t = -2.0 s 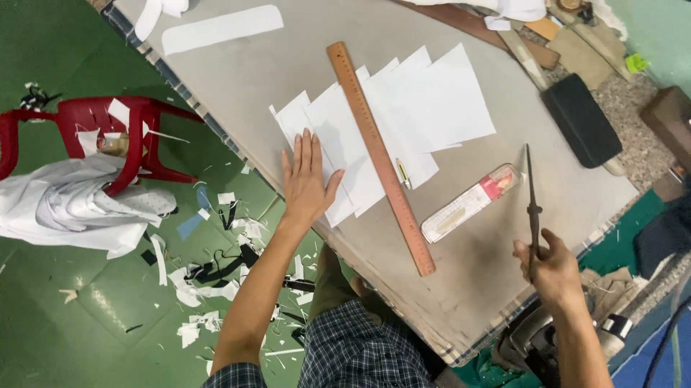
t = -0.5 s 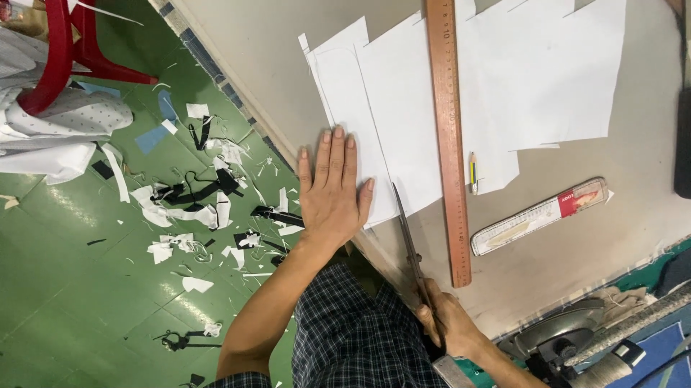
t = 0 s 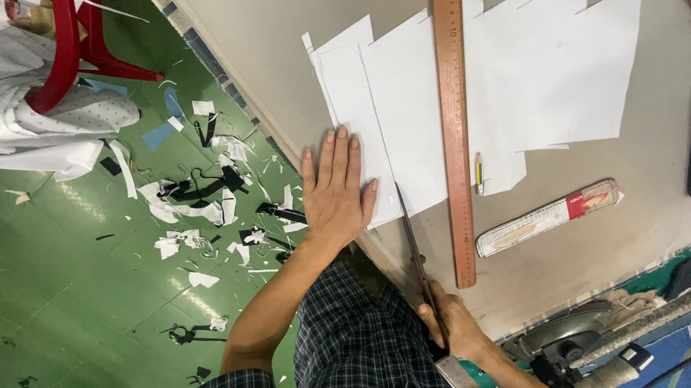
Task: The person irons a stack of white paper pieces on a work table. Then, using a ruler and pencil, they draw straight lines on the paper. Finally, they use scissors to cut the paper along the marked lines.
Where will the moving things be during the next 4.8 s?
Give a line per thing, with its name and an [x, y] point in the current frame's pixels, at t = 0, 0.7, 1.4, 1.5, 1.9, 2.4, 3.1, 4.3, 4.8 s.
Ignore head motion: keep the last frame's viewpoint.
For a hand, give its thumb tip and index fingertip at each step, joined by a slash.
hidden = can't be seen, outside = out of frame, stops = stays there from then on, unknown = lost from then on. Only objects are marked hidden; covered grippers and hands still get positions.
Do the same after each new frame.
large dark tailor's scissors: [419, 265] [411, 234] [415, 235] [417, 236] [404, 203] [403, 200] [407, 204] [392, 140] [443, 179]
left hand: [377, 179]/[355, 137] [371, 142]/[358, 96] [370, 141]/[352, 92] [365, 130]/[349, 78] [361, 122]/[347, 71] [360, 121]/[348, 70] [361, 121]/[349, 69] [358, 123]/[349, 74] [351, 126]/[344, 82]
right hand: [417, 307]/[416, 300] [415, 280]/[404, 266] [417, 280]/[410, 278] [421, 278]/[412, 272] [407, 247]/[398, 239] [408, 243]/[397, 233] [411, 245]/[402, 247] [390, 181]/[395, 198] [420, 214]/[449, 199]

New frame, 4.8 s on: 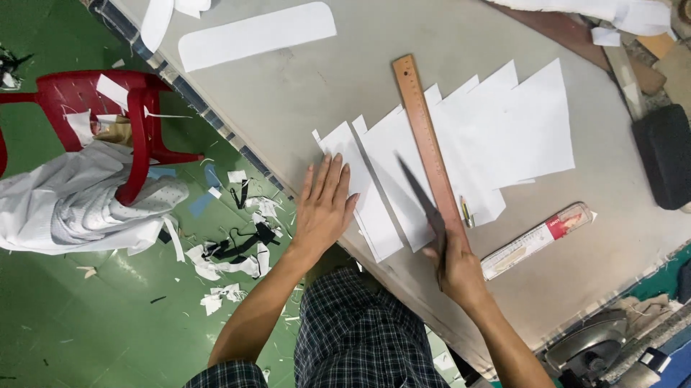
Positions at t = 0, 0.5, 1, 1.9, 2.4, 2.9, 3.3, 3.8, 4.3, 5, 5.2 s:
large dark tailor's scissors: [436, 221] [452, 316] [431, 318] [408, 293] [409, 292] [409, 293] [408, 293] [405, 280] [403, 276] [402, 270] [402, 271]
white paper strip with pencil outline: [360, 194] [366, 211] stops
left hand: [358, 193]/[349, 166] [389, 257]/[374, 213] [393, 281]/[383, 244] [379, 242]/[366, 200] [371, 221]/[366, 186] stops
right hand: [422, 251]/[445, 235] [463, 359]/[449, 325] [450, 353]/[428, 342] [411, 331]/[405, 325] [410, 329]/[406, 322] [408, 329]/[408, 327] [405, 327]/[407, 326] [402, 316]/[400, 311] [397, 309]/[397, 304] [396, 302]/[399, 302] [397, 303]/[400, 303]

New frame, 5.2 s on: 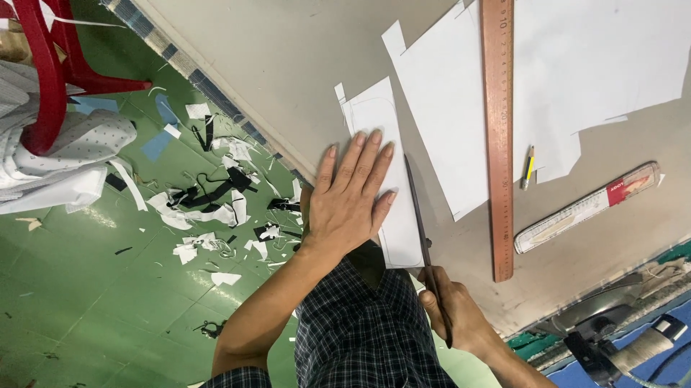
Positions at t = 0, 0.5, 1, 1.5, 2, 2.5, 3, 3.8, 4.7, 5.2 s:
large dark tailor's scissors: [425, 249] [499, 275] [501, 291] [459, 300] [434, 291] [426, 281] [425, 281] [427, 282] [421, 255] [419, 241]
white paper strip with pencil outline: [387, 176] [380, 163] [426, 230] [379, 160] [375, 159] [372, 154] [371, 152] [372, 150] [373, 152] [372, 161]
left hand: [396, 190]/[392, 143] [393, 184]/[392, 135] [419, 238]/[418, 221] [405, 215]/[399, 164] [389, 209]/[379, 165] [388, 208]/[378, 165] [388, 208]/[378, 165] [388, 207]/[378, 166] [384, 207]/[376, 166] [377, 177]/[361, 125]
right hand: [422, 292]/[419, 285] [472, 315]/[473, 294] [480, 329]/[480, 304] [462, 343]/[454, 315] [449, 341]/[425, 313] [431, 331]/[418, 305] [429, 328]/[416, 309] [431, 328]/[422, 317] [420, 299]/[418, 292] [422, 292]/[412, 276]

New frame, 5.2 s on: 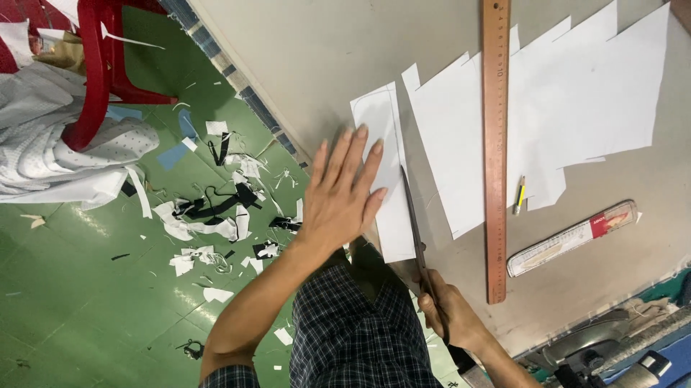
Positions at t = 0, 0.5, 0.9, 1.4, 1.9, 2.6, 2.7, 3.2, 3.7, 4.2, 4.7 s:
large dark tailor's scissors: [420, 253] [422, 263] [433, 309] [424, 304] [421, 298] [424, 300] [425, 296] [419, 273] [420, 275] [417, 254] [416, 246]
left hand: [388, 188]/[379, 142] [395, 172]/[390, 110] [399, 220]/[390, 173] [400, 219]/[391, 172] [400, 220]/[392, 172] [399, 218]/[392, 172] [398, 218]/[392, 172] [392, 211]/[391, 171] [392, 210]/[392, 171] [383, 154]/[381, 107] [383, 153]/[381, 104]
right hand: [421, 298]/[411, 288] [428, 308]/[413, 297] [440, 341]/[428, 350] [426, 345]/[415, 331] [421, 338]/[414, 328] [426, 341]/[414, 332] [423, 340]/[414, 326] [416, 315]/[407, 300] [419, 317]/[410, 309] [415, 294]/[406, 287] [411, 286]/[406, 282]

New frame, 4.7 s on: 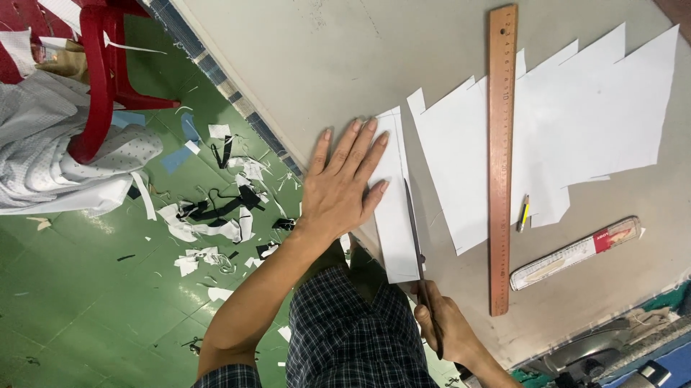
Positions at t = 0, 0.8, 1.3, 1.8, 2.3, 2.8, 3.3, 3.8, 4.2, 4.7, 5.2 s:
large dark tailor's scissors: [420, 265] [415, 239] [415, 240] [410, 210] [449, 232] [538, 303] outside [560, 238] [555, 232] outside outside
white paper strip with pencil outline: [390, 196] [388, 198] [387, 197] [382, 195] [388, 188] [361, 171] [584, 359] [555, 259] [573, 282] outside outside
left hand: [389, 179]/[387, 131] [386, 179]/[383, 131] [387, 178]/[383, 128] [386, 180]/[382, 130] [393, 176]/[378, 120] [368, 207]/[384, 174] outside/[533, 374] [578, 279]/[579, 234] [589, 299]/[594, 272] outside outside
right hand: [416, 306]/[410, 300] [407, 284]/[405, 280] [408, 283]/[408, 284] [403, 257]/[399, 248] [427, 282]/[426, 262] [492, 334]/[508, 313] [643, 343]/[690, 333] [527, 286]/[549, 253] [517, 267]/[545, 247] outside outside/[587, 385]

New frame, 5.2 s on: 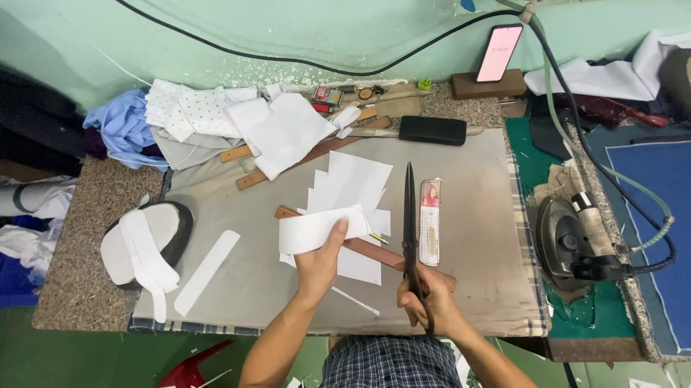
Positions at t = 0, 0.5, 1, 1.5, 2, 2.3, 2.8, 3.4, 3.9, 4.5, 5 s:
large dark tailor's scissors: [410, 248] [379, 278] [380, 274] [382, 275] [382, 276] [381, 276] [383, 276] [384, 260] stops
white paper strip with pencil outline: [323, 230] [323, 226] [324, 225] [325, 225] [324, 225] [324, 226] [325, 229] [338, 241] stops
left hand: [344, 222]/[335, 206] [341, 216]/[348, 197] [336, 216]/[330, 206] [339, 215]/[330, 204] [338, 216]/[330, 206] [338, 216]/[334, 208] [340, 219]/[336, 210] [357, 232]/[355, 221] stops
right hand: [397, 296]/[395, 270] [392, 324]/[373, 303] [385, 323]/[376, 307] [385, 321]/[376, 304] [384, 316]/[377, 306] [386, 319]/[378, 308] [382, 321]/[379, 313] [385, 311]/[377, 298] stops

